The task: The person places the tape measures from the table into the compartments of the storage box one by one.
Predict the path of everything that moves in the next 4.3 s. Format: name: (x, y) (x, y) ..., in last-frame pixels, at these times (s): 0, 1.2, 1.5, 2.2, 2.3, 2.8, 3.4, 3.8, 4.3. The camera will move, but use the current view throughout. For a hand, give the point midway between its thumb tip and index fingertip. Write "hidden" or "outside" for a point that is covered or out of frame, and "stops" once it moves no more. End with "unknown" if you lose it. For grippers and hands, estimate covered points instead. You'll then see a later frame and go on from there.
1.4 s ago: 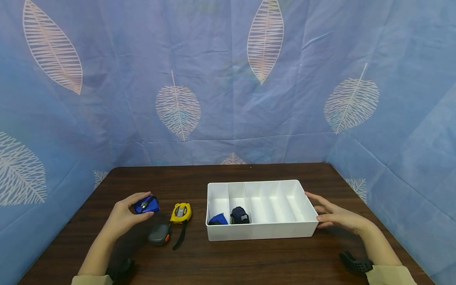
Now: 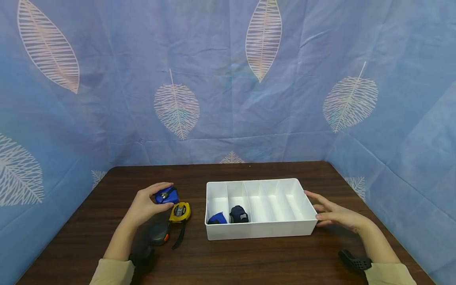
blue tape measure: (167, 196) (184, 192) (187, 192) (197, 191) (199, 191) (205, 191) (212, 191) (217, 191) (224, 191)
left hand: (179, 193) (196, 190) (199, 189) (209, 189) (210, 188) (217, 189) (223, 189) (229, 189) (236, 190)

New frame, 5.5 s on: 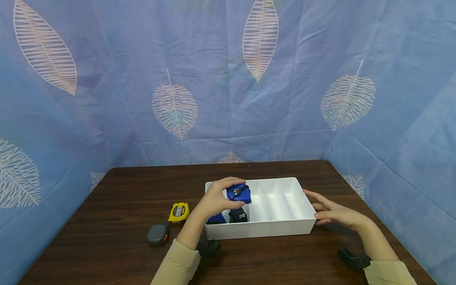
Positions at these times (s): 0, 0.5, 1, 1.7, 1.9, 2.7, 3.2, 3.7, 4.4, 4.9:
blue tape measure: (239, 193) (245, 194) (247, 197) (248, 199) (249, 199) (254, 202) (257, 207) stops
left hand: (250, 192) (256, 193) (258, 195) (259, 199) (260, 199) (264, 202) (268, 206) stops

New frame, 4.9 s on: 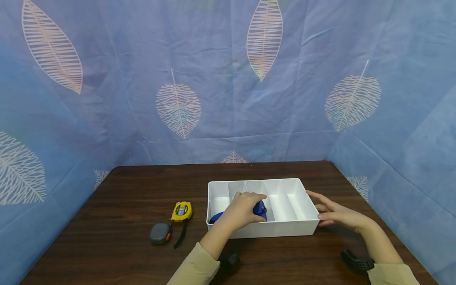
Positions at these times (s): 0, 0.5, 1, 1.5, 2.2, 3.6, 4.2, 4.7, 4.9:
left hand: (272, 209) (272, 210) (273, 216) (273, 216) (272, 215) (272, 211) (266, 209) (258, 209) (255, 209)

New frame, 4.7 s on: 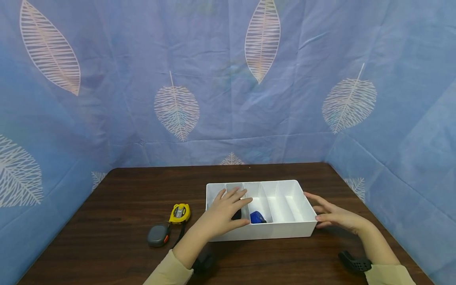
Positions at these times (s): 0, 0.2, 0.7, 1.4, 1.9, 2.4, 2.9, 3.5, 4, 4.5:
left hand: (256, 210) (253, 210) (243, 209) (226, 212) (213, 211) (202, 210) (197, 209) (193, 208) (190, 208) (189, 209)

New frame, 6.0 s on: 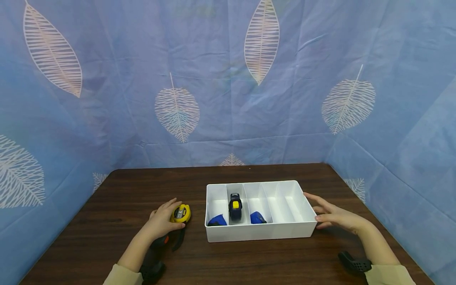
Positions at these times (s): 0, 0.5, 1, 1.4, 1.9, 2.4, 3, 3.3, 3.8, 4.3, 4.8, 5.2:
yellow tape measure with black strap: (182, 213) (182, 213) (182, 214) (182, 214) (183, 214) (183, 210) (184, 207) (184, 206) (187, 203) (192, 200) (198, 195) (203, 192)
left hand: (188, 213) (189, 213) (190, 213) (191, 214) (192, 214) (193, 209) (195, 208) (195, 207) (198, 203) (203, 200) (209, 196) (213, 192)

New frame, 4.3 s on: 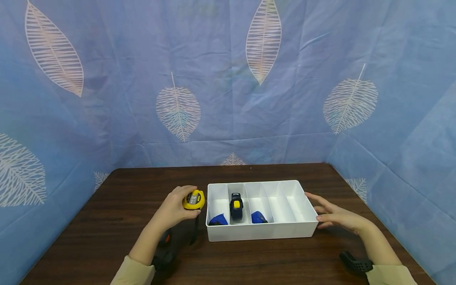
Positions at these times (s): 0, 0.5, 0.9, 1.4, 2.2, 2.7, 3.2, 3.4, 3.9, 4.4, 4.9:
yellow tape measure with black strap: (193, 199) (199, 194) (204, 192) (209, 189) (220, 187) (228, 188) (236, 188) (239, 189) (247, 190) (254, 190) (264, 191)
left hand: (204, 200) (210, 195) (215, 192) (220, 190) (231, 187) (238, 188) (246, 188) (250, 189) (258, 190) (266, 191) (275, 192)

